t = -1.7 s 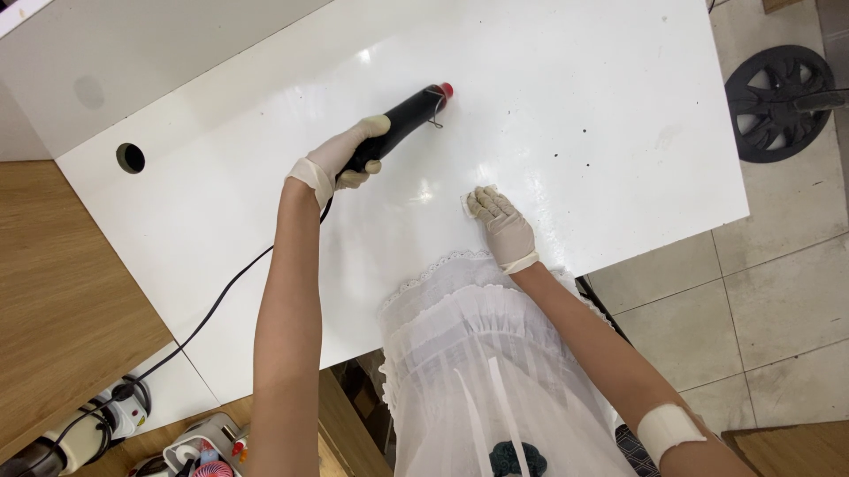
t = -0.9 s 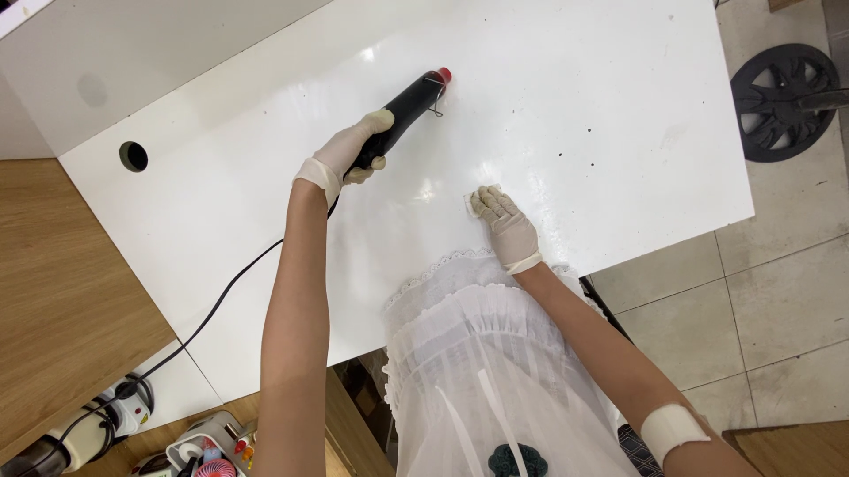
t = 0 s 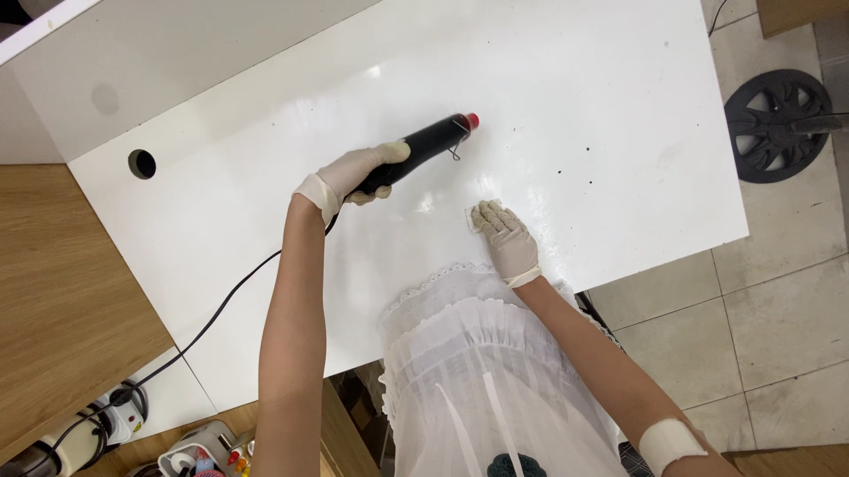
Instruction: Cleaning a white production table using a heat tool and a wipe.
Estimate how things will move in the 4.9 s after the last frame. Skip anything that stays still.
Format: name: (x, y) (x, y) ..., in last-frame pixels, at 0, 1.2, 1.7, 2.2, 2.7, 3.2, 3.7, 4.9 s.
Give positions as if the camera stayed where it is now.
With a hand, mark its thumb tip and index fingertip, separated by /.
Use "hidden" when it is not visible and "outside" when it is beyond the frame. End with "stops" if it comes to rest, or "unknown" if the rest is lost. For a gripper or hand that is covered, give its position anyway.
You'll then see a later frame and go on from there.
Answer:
black heat gun with red nozzle: (415, 150) (415, 137) (348, 161) (337, 153) (340, 161) (338, 168) (340, 203) (439, 244)
folded white wipe: (475, 216) (472, 211) (459, 172) (432, 53) (430, 69) (436, 142) (458, 205) (524, 269)
left hand: (408, 145)/(395, 175) (408, 133)/(395, 166) (332, 171)/(328, 204) (324, 166)/(325, 195) (328, 175)/(329, 205) (327, 180)/(334, 208) (328, 215)/(328, 244) (426, 234)/(422, 251)
right hand: (491, 228)/(474, 210) (490, 228)/(476, 203) (475, 186)/(459, 166) (436, 53)/(441, 52) (426, 69)/(434, 74) (442, 147)/(438, 141) (461, 214)/(451, 210) (532, 275)/(532, 262)

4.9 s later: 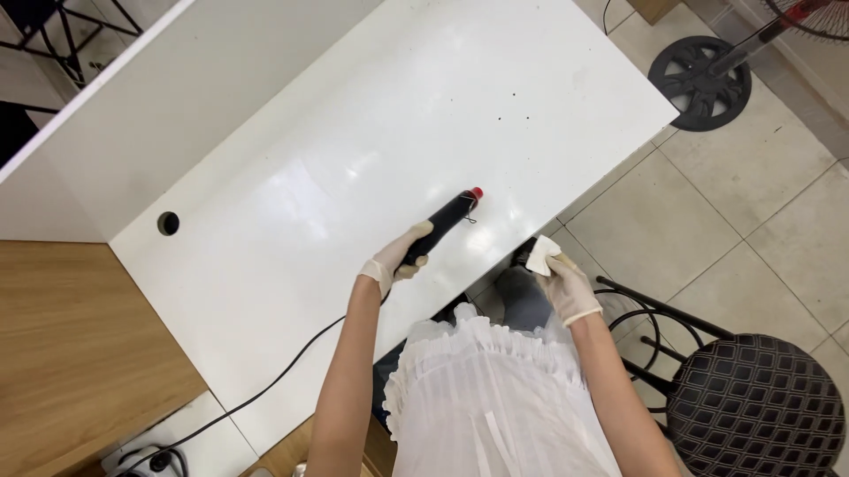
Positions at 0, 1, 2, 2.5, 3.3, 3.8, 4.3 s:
black heat gun with red nozzle: (442, 224) (455, 234) (457, 230) (448, 228) (428, 227) (415, 238) (415, 238)
folded white wipe: (541, 256) (539, 252) (539, 243) (525, 249) (535, 243) (500, 239) (498, 241)
left hand: (430, 221)/(432, 241) (448, 230)/(448, 252) (445, 230)/(439, 253) (439, 233)/(438, 252) (409, 267)/(403, 224) (483, 255)/(477, 237) (489, 249)/(504, 252)
right hand: (550, 258)/(547, 247) (549, 247)/(545, 243) (539, 256)/(550, 242) (531, 254)/(533, 249) (538, 250)/(534, 245) (512, 247)/(518, 241) (501, 248)/(504, 238)

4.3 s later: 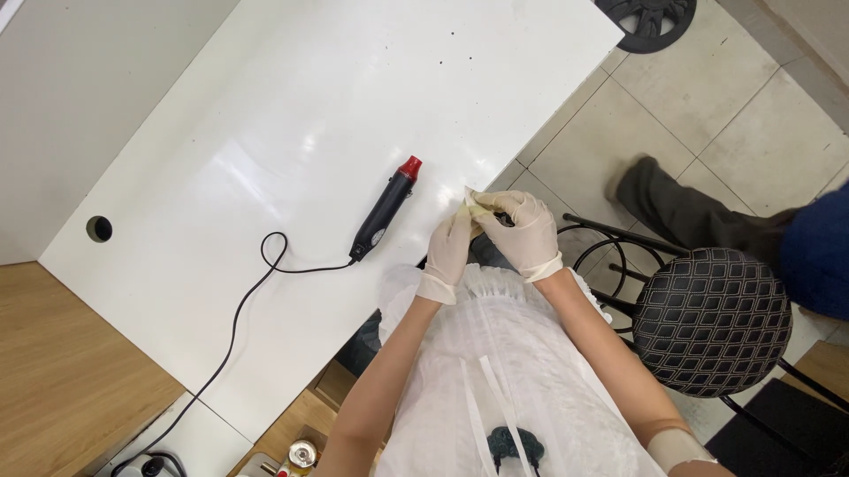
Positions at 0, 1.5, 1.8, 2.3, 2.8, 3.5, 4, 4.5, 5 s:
black heat gun with red nozzle: (387, 207) (387, 207) (387, 207) (387, 207) (394, 204) (400, 193) (414, 235) (396, 263) (383, 266)
folded white wipe: (472, 203) (487, 225) (476, 219) (443, 223) (459, 227) (508, 216) (498, 218) (493, 209) (488, 202)
left hand: (464, 211)/(482, 211) (485, 233)/(481, 201) (474, 225)/(470, 195) (437, 220)/(436, 205) (418, 217)/(396, 201) (406, 213)/(382, 208) (418, 247)/(406, 230) (402, 277)/(391, 263) (392, 287)/(380, 269)
right hand: (476, 212)/(478, 200) (505, 208)/(512, 192) (489, 221)/(493, 195) (449, 234)/(450, 213) (469, 225)/(467, 212) (520, 216)/(520, 209) (509, 215)/(502, 210) (504, 204)/(497, 195) (497, 196)/(490, 190)

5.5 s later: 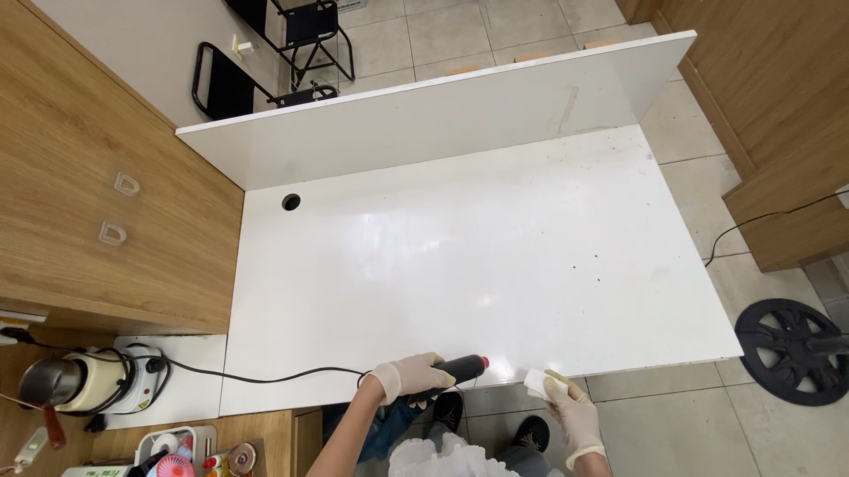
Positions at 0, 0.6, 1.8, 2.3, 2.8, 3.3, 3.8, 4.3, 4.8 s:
black heat gun with red nozzle: (444, 376) (456, 364) (492, 366) (462, 359) (454, 357) (470, 344) (477, 334) (481, 330) (488, 314)
folded white wipe: (537, 383) (539, 383) (542, 418) (481, 384) (519, 372) (560, 360) (558, 364) (551, 363) (551, 358)
left hand: (448, 381)/(442, 367) (462, 374)/(458, 368) (506, 359)/(499, 357) (475, 349)/(471, 350) (466, 350)/(461, 350) (483, 335)/(477, 339) (493, 326)/(483, 333) (496, 324)/(485, 330) (501, 314)/(489, 321)
right hand: (548, 385)/(548, 374) (552, 383)/(550, 374) (547, 425)/(550, 411) (483, 400)/(482, 379) (480, 404)/(473, 377) (564, 384)/(556, 355) (561, 385)/(555, 359) (552, 386)/(549, 361) (548, 380)/(546, 356)

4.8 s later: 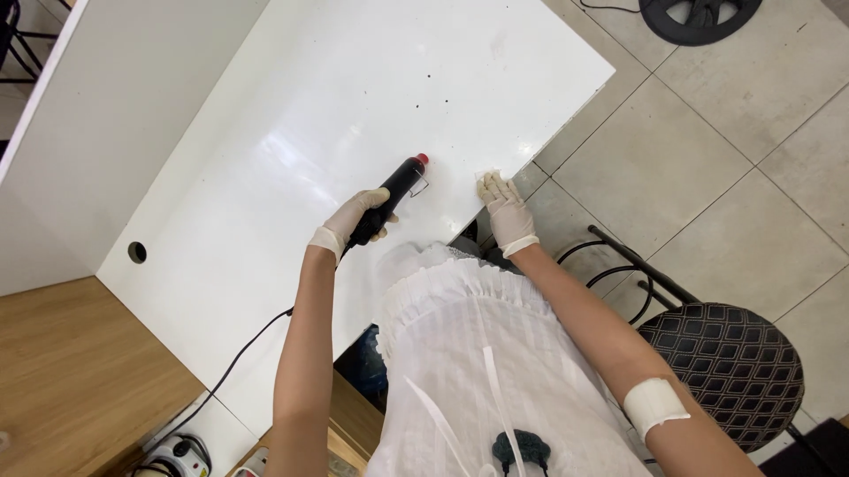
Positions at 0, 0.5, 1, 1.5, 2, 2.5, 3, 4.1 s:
black heat gun with red nozzle: (390, 195) (399, 193) (412, 211) (410, 217) (406, 207) (404, 199) (400, 190) (360, 190)
folded white wipe: (484, 182) (487, 187) (479, 197) (478, 201) (476, 203) (477, 205) (477, 204) (417, 245)
left hand: (386, 194)/(389, 203) (397, 186)/(401, 198) (405, 204)/(409, 217) (401, 211)/(404, 223) (397, 201)/(402, 212) (396, 193)/(402, 206) (390, 187)/(398, 199) (342, 188)/(359, 198)
right hand: (493, 203)/(480, 183) (495, 210)/(482, 188) (487, 216)/(475, 193) (486, 220)/(473, 197) (484, 223)/(471, 200) (484, 225)/(471, 203) (484, 224)/(472, 202) (436, 257)/(413, 238)

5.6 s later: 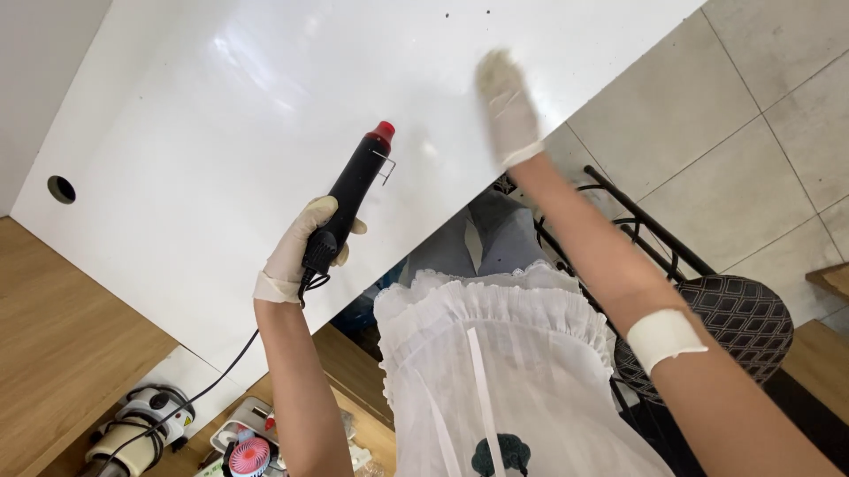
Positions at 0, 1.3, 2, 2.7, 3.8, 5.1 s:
black heat gun with red nozzle: (349, 195) (348, 177) (364, 154) (378, 149) (372, 147) (376, 140)
folded white wipe: (494, 62) (435, 160) (552, 116) (492, 126) (483, 118) (505, 131)
left hand: (329, 200)/(348, 202) (331, 178)/(351, 182) (352, 149)/(368, 159) (373, 147)/(385, 152) (367, 144)/(381, 154) (369, 139)/(384, 148)
right hand: (506, 85)/(492, 53) (466, 165)/(446, 147) (563, 159)/(546, 119) (516, 135)/(485, 126) (508, 133)/(476, 119) (532, 144)/(500, 130)

